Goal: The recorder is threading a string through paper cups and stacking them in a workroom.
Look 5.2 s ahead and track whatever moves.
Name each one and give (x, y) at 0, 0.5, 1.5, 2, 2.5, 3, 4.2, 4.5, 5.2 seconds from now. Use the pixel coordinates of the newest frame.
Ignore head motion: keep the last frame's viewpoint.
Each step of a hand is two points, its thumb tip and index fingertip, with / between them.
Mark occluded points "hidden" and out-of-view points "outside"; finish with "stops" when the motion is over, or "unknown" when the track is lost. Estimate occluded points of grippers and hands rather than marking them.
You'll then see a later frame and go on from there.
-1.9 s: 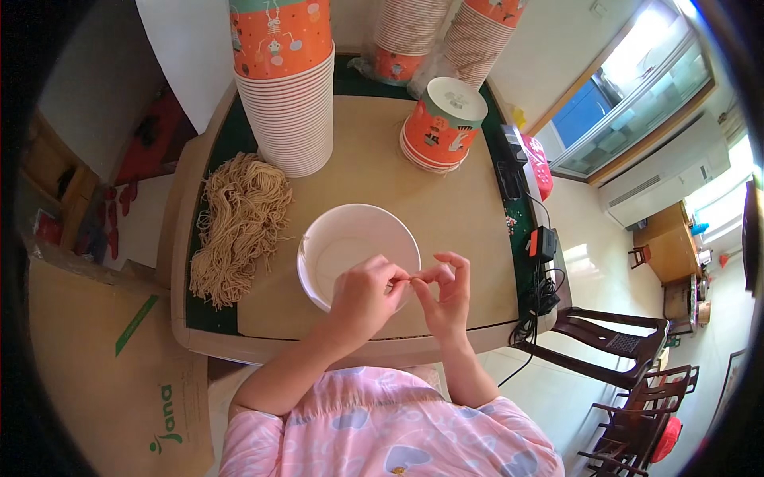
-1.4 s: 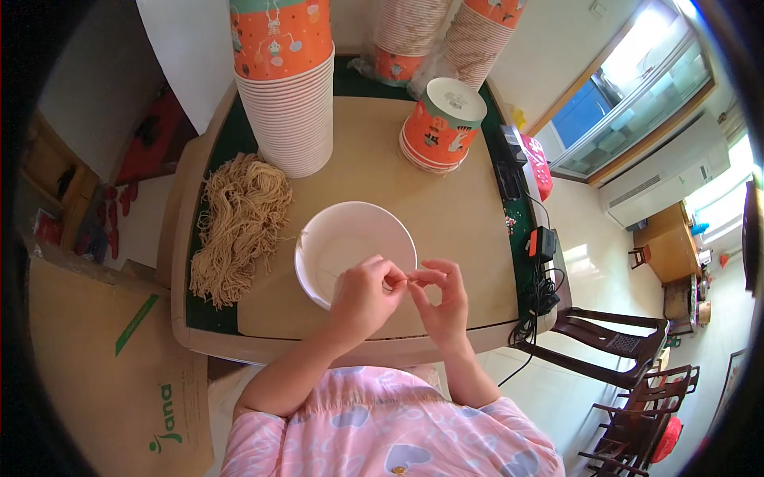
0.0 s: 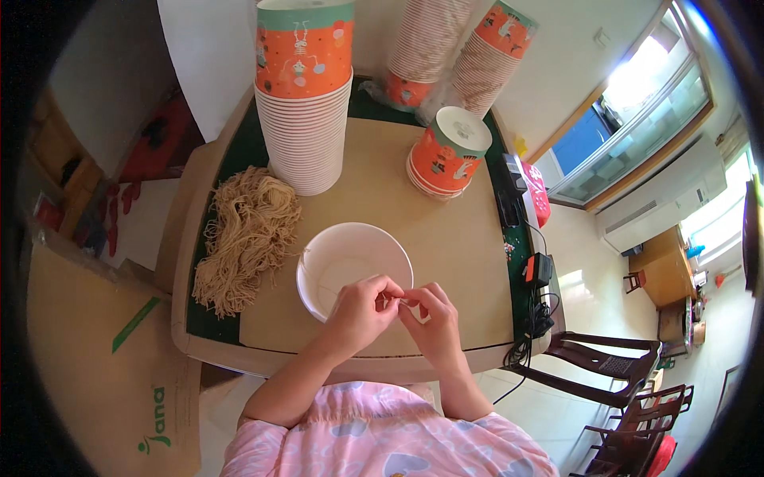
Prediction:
orange and green paper cup: (353, 273) (353, 273) (353, 276) (353, 277) (351, 276) (350, 277) (355, 280) (355, 277) (405, 244)
piece of tan string: (401, 299) (398, 300) (393, 296) (396, 295) (395, 297) (400, 296) (363, 220) (418, 279) (427, 217)
left hand: (399, 301)/(397, 295) (397, 302)/(394, 295) (392, 290)/(391, 293) (395, 290)/(390, 295) (390, 285)/(388, 292) (397, 291)/(392, 292) (330, 216)/(329, 223) (334, 233)/(331, 236) (376, 243)/(372, 229)
right hand: (403, 304)/(407, 298) (402, 305)/(405, 301) (395, 301)/(400, 296) (398, 299)/(402, 295) (399, 299)/(402, 296) (402, 302)/(404, 298) (401, 235)/(401, 236) (390, 256)/(386, 254) (479, 224)/(477, 222)

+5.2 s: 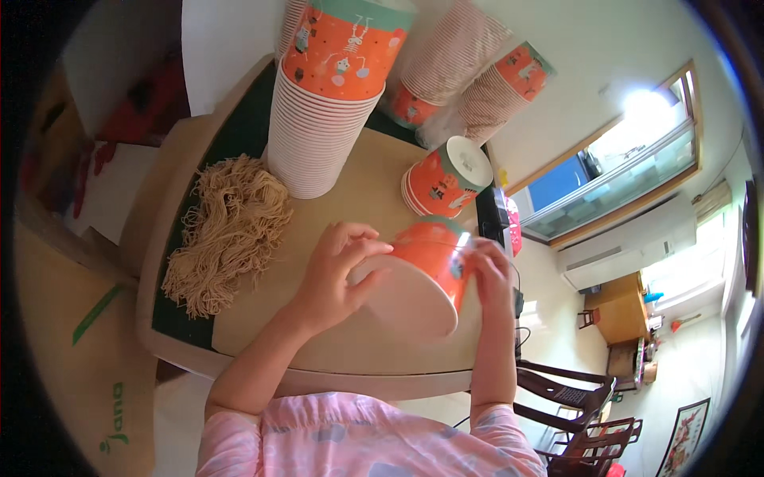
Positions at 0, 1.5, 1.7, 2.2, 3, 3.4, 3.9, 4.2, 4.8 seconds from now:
orange and green paper cup: (418, 274) (450, 175) stops
orange and green paper cup: (346, 48) (346, 48) (346, 48) (346, 48) (348, 42) (352, 37) (349, 43) (353, 34) (405, 194)
left hand: (384, 267)/(386, 253) (297, 276)/(299, 275) (306, 278)/(309, 275) (281, 109)/(281, 98) (269, 76)/(275, 80) (279, 67)/(283, 73) (275, 60)/(272, 69) (284, 47)/(281, 57) (280, 99)/(282, 93)
right hand: (474, 257)/(472, 255) (460, 175)/(461, 163) (423, 146)/(423, 139) (392, 87)/(386, 91) (389, 86)/(383, 91) (395, 82)/(391, 85) (390, 80)/(387, 85) (398, 70)/(392, 74) (495, 165)/(487, 149)

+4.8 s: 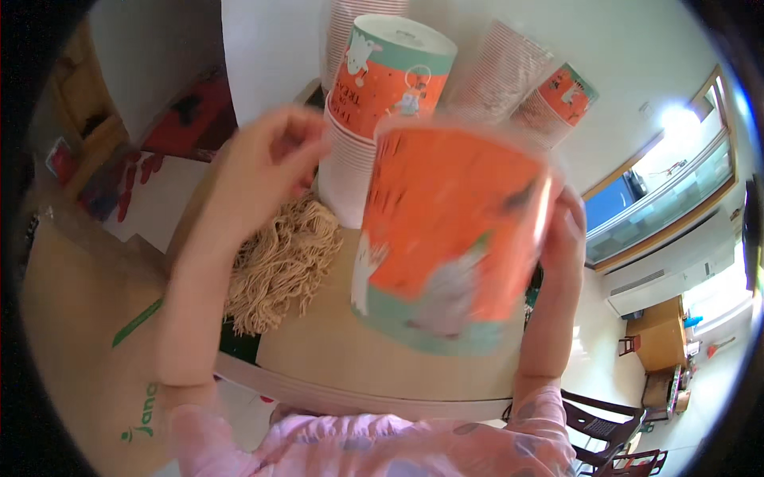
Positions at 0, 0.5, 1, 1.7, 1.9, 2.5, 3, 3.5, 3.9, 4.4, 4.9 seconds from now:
orange and green paper cup: (451, 236) (414, 298) (414, 298) (414, 298) (414, 298) (414, 298) (414, 298) (414, 298) (386, 295) stops
piece of tan string: hidden hidden hidden hidden (293, 320) (387, 392) (412, 350) (434, 356) (418, 353) (423, 348) (423, 345)
left hand: (326, 143)/(328, 135) (280, 302)/(278, 301) (276, 298)/(273, 291) (278, 301)/(274, 299) (305, 338)/(301, 337) (342, 389)/(340, 385) (360, 379)/(359, 372) (365, 350)/(369, 343) (395, 342)/(402, 331) (406, 343)/(416, 324) (413, 342)/(422, 324)
right hand: (541, 206)/(533, 190) (434, 367)/(434, 355) outside (368, 404)/(358, 401) (374, 386)/(367, 379) (448, 368)/(440, 372) (408, 384)/(414, 366) (386, 372)/(388, 370) (426, 351)/(426, 345) (428, 344)/(431, 341) (430, 340)/(433, 336)

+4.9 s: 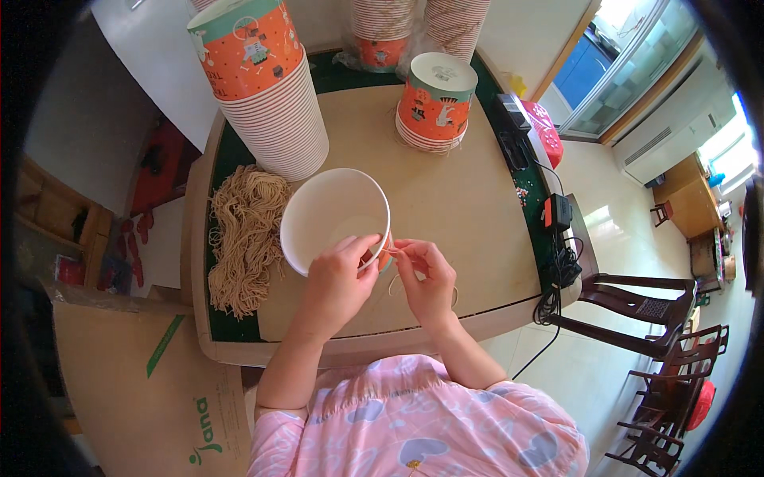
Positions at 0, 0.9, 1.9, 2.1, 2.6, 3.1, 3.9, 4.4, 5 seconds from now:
orange and green paper cup: (337, 224) (343, 229) (343, 226) (346, 226) (353, 226) (355, 226) (338, 250) stops
piece of tan string: (394, 262) (399, 262) (395, 251) (397, 251) (404, 259) (384, 279) (401, 263) (396, 265) (395, 264)
left hand: (374, 261)/(376, 239) (379, 244)/(379, 242) (390, 247)/(385, 245) (390, 245)/(387, 243) (387, 227)/(394, 226) (401, 228)/(389, 247) (397, 240)/(394, 244) (393, 269)/(391, 266) (392, 265)/(389, 260)
right hand: (399, 255)/(401, 250) (404, 246)/(404, 241) (398, 250)/(396, 219) (400, 245)/(397, 218) (404, 243)/(402, 237) (390, 250)/(389, 244) (406, 244)/(405, 242) (404, 246)/(418, 231) (403, 261)/(411, 233)

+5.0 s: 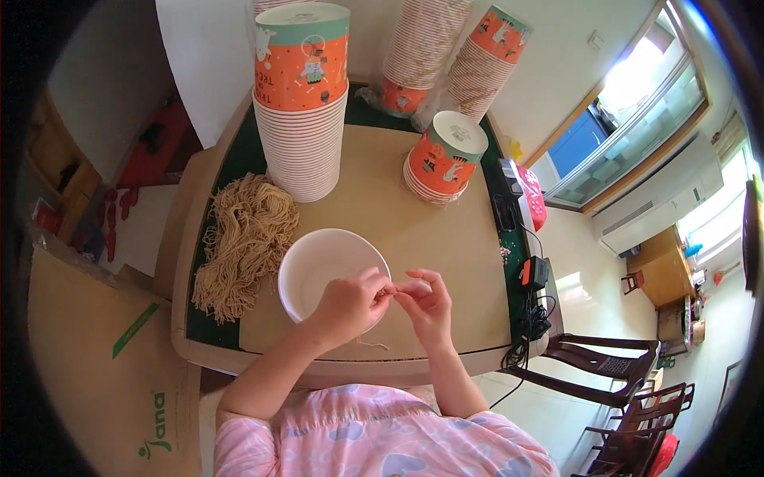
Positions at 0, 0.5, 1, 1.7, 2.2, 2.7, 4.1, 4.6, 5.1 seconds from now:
piece of tan string: (389, 298) (387, 294) (389, 293) (377, 293) stops
left hand: (387, 299)/(386, 294) (383, 292)/(379, 289) (382, 299)/(380, 293) (374, 299)/(375, 289) (377, 297)/(378, 290) (377, 298)/(377, 290) (368, 285)/(366, 286) (363, 281)/(362, 286) (373, 284)/(371, 286)
right hand: (396, 297)/(408, 272) (393, 294)/(409, 273) (391, 293)/(409, 271) (382, 297)/(385, 291) stops

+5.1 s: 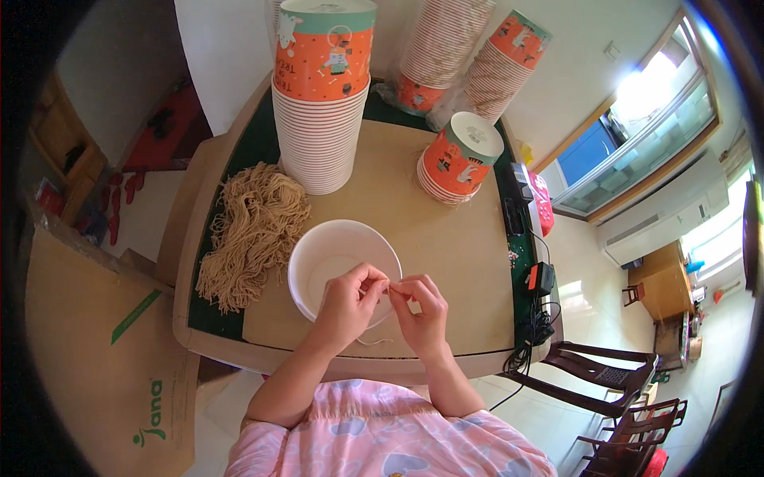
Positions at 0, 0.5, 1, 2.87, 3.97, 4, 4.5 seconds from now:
orange and green paper cup: (344, 273) (343, 272) (340, 270) (366, 258) (370, 251) (370, 251) (371, 238)
piece of tan string: (388, 287) (392, 284) (394, 285) (311, 185) (346, 279) (344, 279) (370, 300)
left hand: (385, 281)/(382, 283) (386, 282)/(384, 282) (390, 294)/(387, 293) (227, 172)/(237, 150) (349, 325)/(354, 312) (349, 324)/(353, 311) (367, 270)/(372, 259)
right hand: (393, 291)/(396, 287) (397, 288)/(400, 283) (399, 290)/(400, 283) (406, 304)/(400, 300) (431, 314)/(430, 301) (425, 318)/(426, 305) (390, 327)/(388, 320)

